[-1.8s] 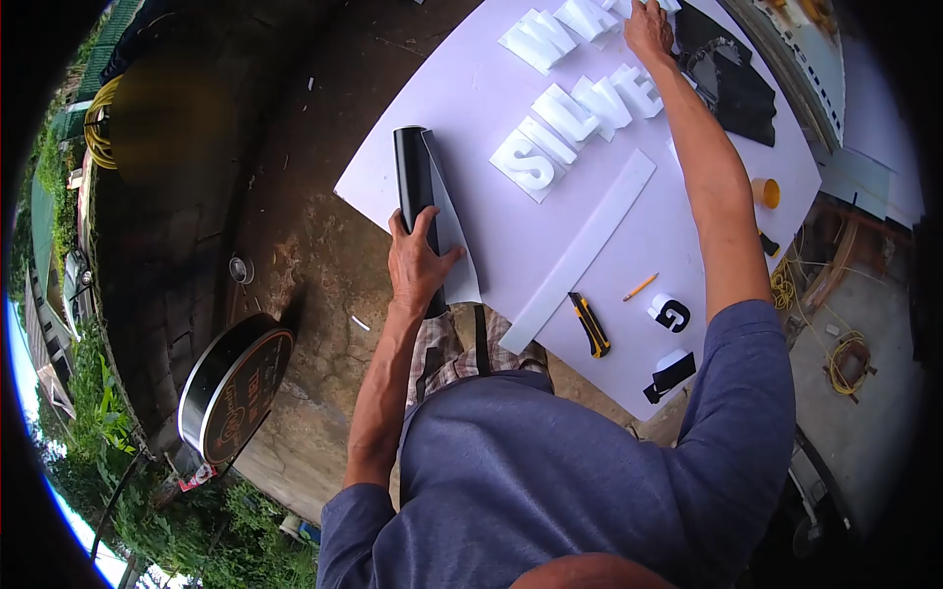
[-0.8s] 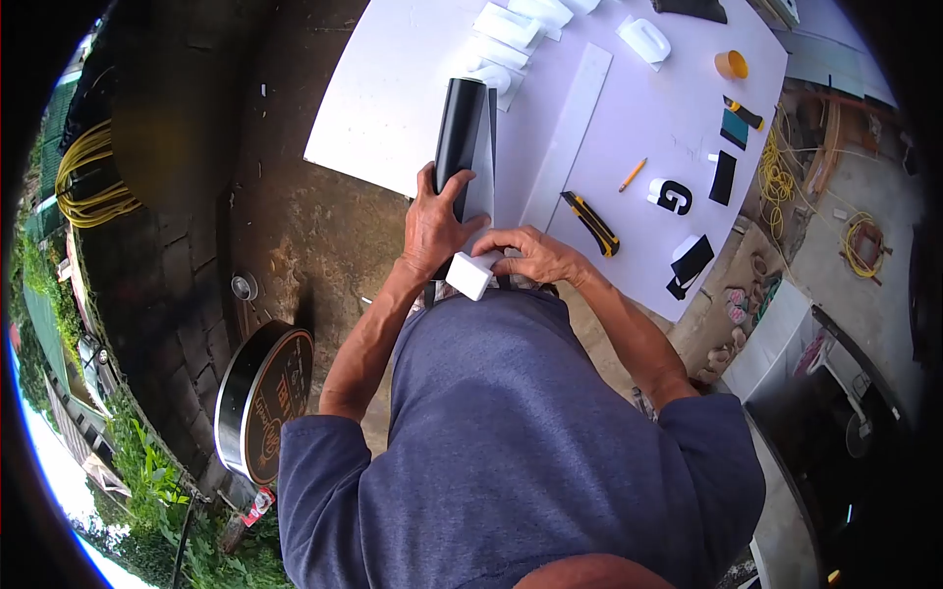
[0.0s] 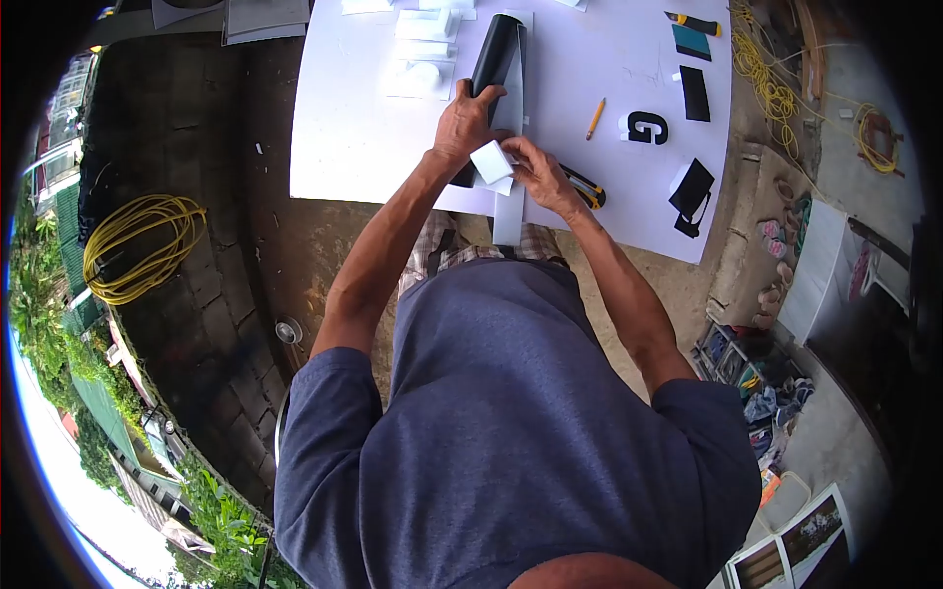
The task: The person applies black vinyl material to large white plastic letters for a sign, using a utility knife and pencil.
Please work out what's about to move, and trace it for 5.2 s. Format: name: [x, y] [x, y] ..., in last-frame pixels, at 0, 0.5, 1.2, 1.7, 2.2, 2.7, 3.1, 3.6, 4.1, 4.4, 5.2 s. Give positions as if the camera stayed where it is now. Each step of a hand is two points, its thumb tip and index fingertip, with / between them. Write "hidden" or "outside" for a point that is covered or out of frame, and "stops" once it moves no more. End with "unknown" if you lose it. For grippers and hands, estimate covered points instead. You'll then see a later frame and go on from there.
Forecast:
black vinyl roll: [482, 96] [470, 107] [453, 108] [454, 103] [455, 104] [454, 105] [453, 106] [455, 108] [456, 110] stops
long white straightedge strip: [516, 125] [516, 125] [516, 125] [516, 125] [516, 125] [524, 115] [548, 127] [552, 134] stops
left hand: [506, 134]/[502, 91] [481, 137]/[490, 97] [461, 181]/[465, 148] [470, 190]/[472, 154] [474, 188]/[481, 152] stops
right hand: [506, 170]/[501, 150] [512, 175]/[507, 155] [513, 181]/[508, 164] [526, 183]/[530, 154] [575, 194]/[586, 171] [500, 219]/[537, 195] [531, 219]/[563, 203] [532, 183]/[526, 177] [547, 168]/[529, 169] [539, 172]/[537, 169] [542, 176]/[535, 172]

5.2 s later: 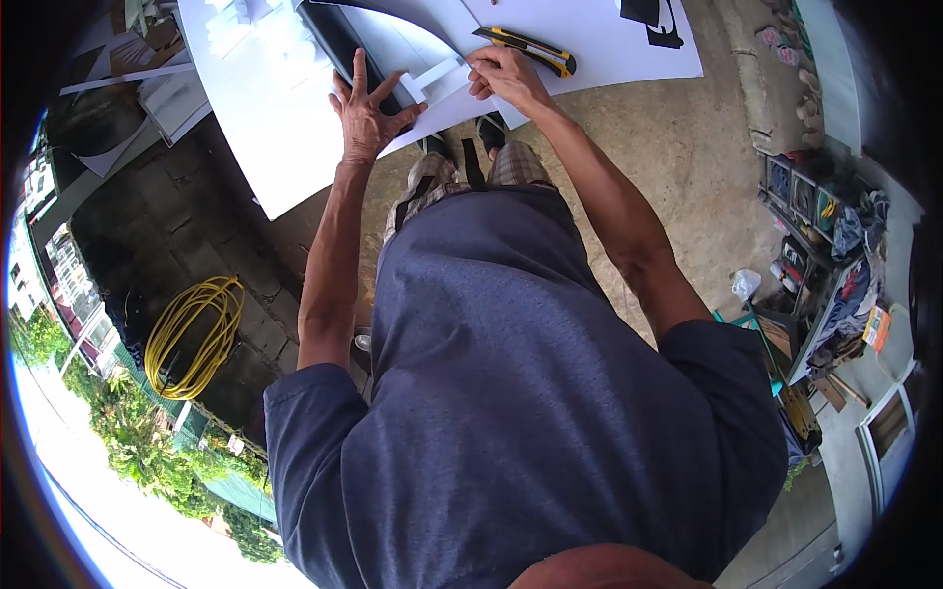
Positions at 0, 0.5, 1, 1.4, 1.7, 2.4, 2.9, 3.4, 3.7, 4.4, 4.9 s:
orange pencil: outside outside outside outside outside outside outside [421, 119] [419, 115] [417, 106] [417, 103]
left hand: [424, 112]/[402, 74] [426, 110]/[404, 74] [427, 111]/[402, 75] [414, 82]/[396, 66] stops
right hand: [473, 62]/[467, 63] [467, 55]/[462, 58] [443, 60]/[457, 64] [442, 62]/[457, 63] [444, 61]/[458, 62] outside [469, 4]/[481, 4] [427, 129]/[430, 121] [419, 121]/[423, 115] stops

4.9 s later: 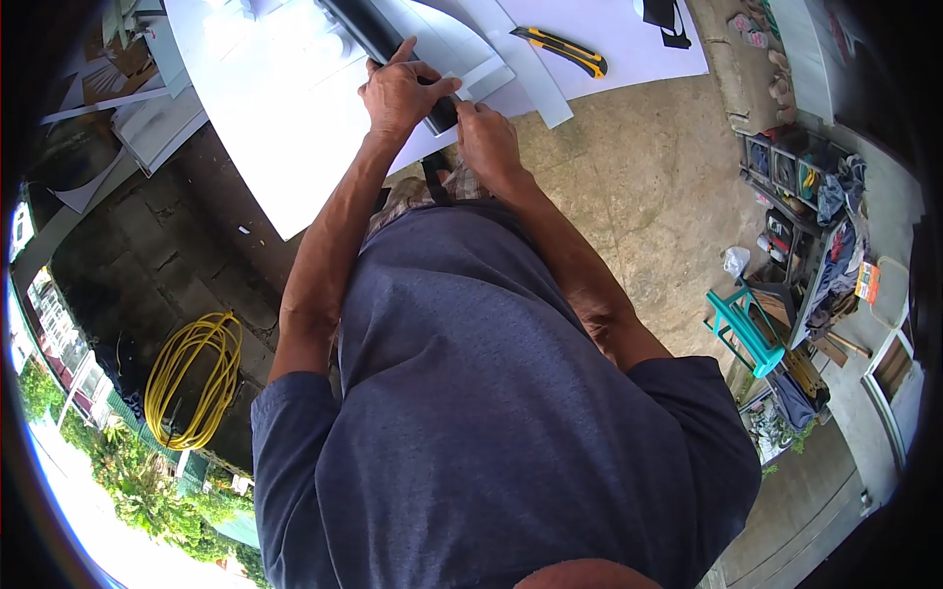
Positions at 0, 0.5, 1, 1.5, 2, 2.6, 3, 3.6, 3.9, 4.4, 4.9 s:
black vinyl roll: [393, 57] [387, 56] [395, 34] [384, 26] [392, 24] [387, 28] [394, 27] [401, 39] [413, 34] [410, 14] [406, 18]
white plastic letter T: [474, 77] [475, 76] [474, 75] [474, 60] [474, 60] [467, 63] [476, 1] outside outside stops
long white straightedge strip: [507, 37] [507, 37] [507, 37] [507, 37] [507, 37] [507, 37] [507, 37] [507, 37] [493, 8] [497, 15] [474, 1]
orange pencil: [458, 102] [522, 76] outside outside outside outside stops
left hand: [455, 85]/[434, 80] [455, 88]/[434, 82] [452, 78]/[434, 72] [419, 71]/[423, 55] [459, 92]/[428, 50] [434, 79]/[424, 38] [426, 84]/[425, 39] [429, 97]/[421, 53] [432, 95]/[427, 51] [424, 74]/[426, 30] [420, 74]/[417, 36]
right hand: [463, 123]/[464, 116] [518, 104]/[510, 85] outside outside outside [469, 67]/[469, 33] [487, 18]/outside outside [516, 70]/[529, 41] [540, 99]/[557, 68] [534, 104]/[528, 71]

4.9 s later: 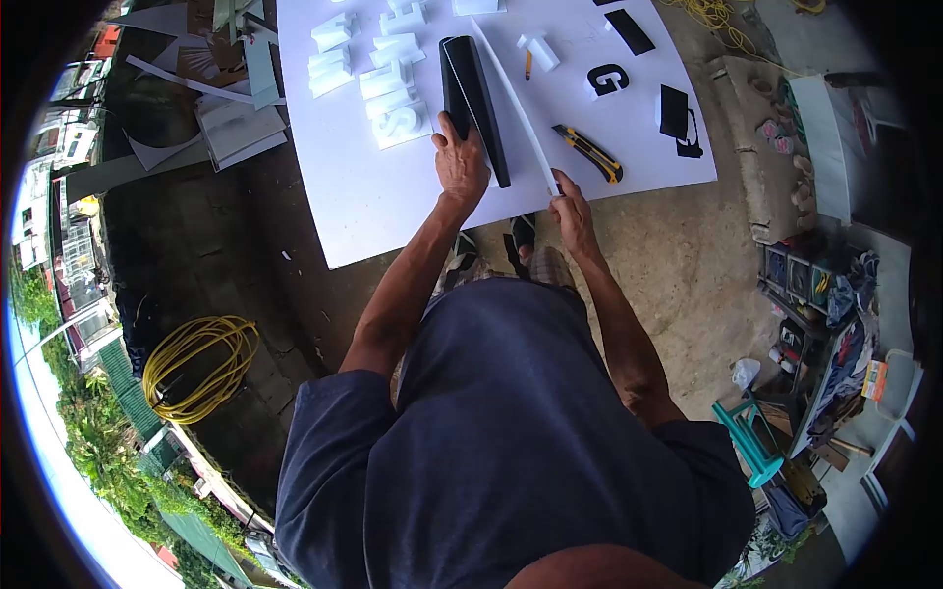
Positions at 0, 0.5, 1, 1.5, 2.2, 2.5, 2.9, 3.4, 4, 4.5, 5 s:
black vinyl roll: [469, 110] [475, 107] [464, 107] [471, 125] [467, 132] [461, 133] [458, 132] [451, 133] stops
long white straightedge strip: [520, 107] [492, 133] [503, 143] [528, 135] [492, 145] [484, 146] stops
left hand: [471, 160]/[475, 128] [487, 151]/[485, 119] [482, 145]/[473, 109] [488, 170]/[482, 131] [483, 180]/[486, 143] [476, 178]/[479, 141] [480, 179]/[487, 145] [477, 189]/[469, 149] [486, 187]/[476, 135] [492, 186]/[476, 135] [495, 187]/[476, 136]
right hand: [556, 200]/[556, 172] [534, 235]/[522, 203] [549, 252]/[541, 221] [548, 240]/[553, 210] [519, 205]/[521, 184] [542, 178]/[545, 156] [551, 168]/[550, 160] [551, 168]/[549, 162] [548, 159]/[550, 165] stops

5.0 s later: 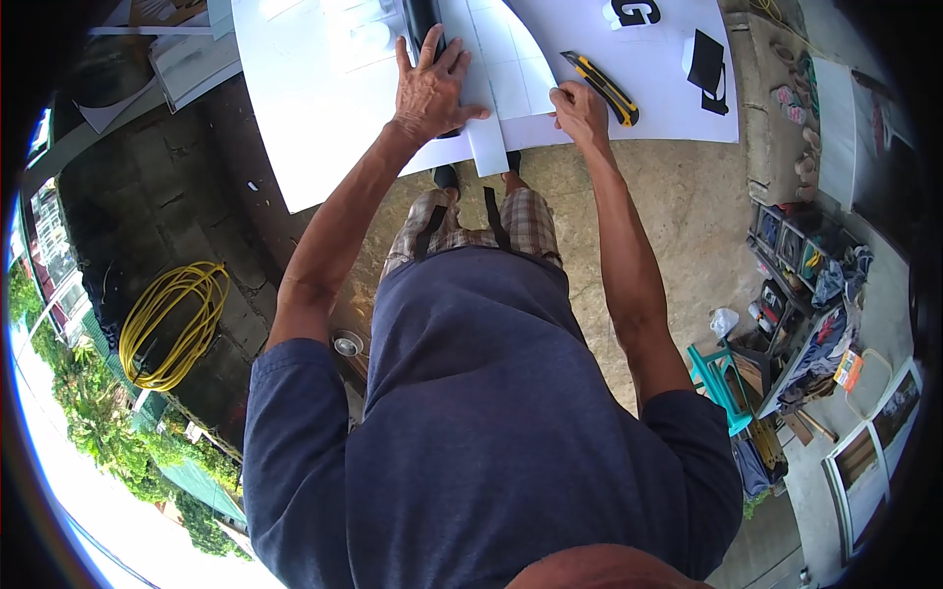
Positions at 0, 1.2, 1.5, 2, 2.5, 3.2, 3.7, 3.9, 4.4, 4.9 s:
yellow and black utility knife: [604, 88] [604, 88] [604, 88] [604, 88] [604, 88] [604, 88] [604, 84] [604, 82] [496, 68] outside
right hand: [554, 91]/[550, 102] [549, 33]/[556, 34] [558, 30]/[532, 3] [540, 37]/outside [543, 48]/[535, 5] [544, 46]/[534, 5] [562, 58]/[566, 37] [590, 97]/[616, 78] [529, 86]/[516, 60] [503, 14]/outside

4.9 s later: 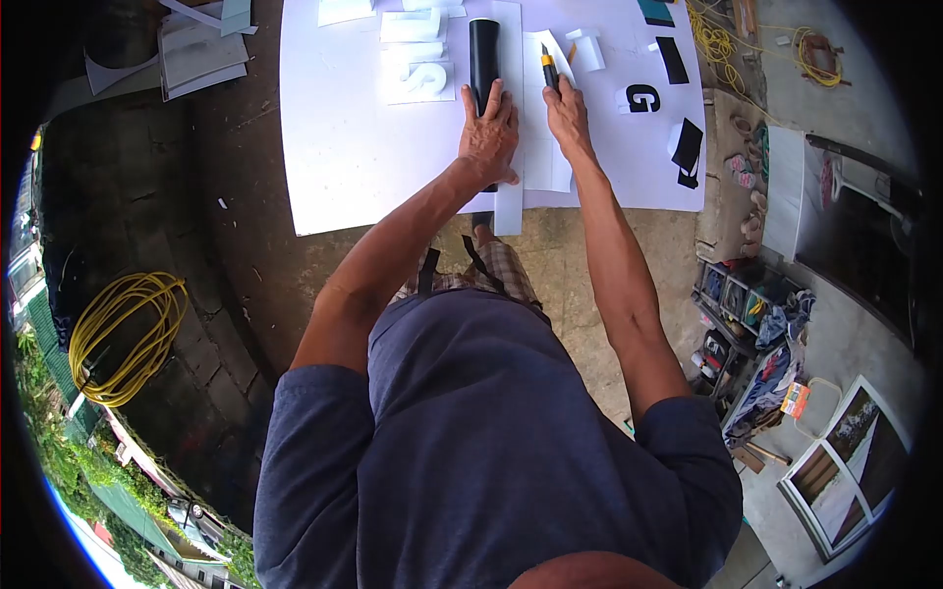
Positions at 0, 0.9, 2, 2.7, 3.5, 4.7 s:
yellow and black utility knife: [553, 77] [537, 54] [534, 69] [535, 134] [537, 213] [635, 143]
left hand: [511, 178]/[510, 108] [509, 177]/[513, 99] [510, 177]/[516, 101] [506, 175]/[514, 101] [509, 179]/[515, 101] [516, 129]/[462, 92]
right hand: [543, 86]/[559, 73] [529, 70]/[540, 50] [529, 90]/[538, 73] [533, 163]/[543, 132] [530, 238]/[542, 207] [582, 163]/[593, 139]

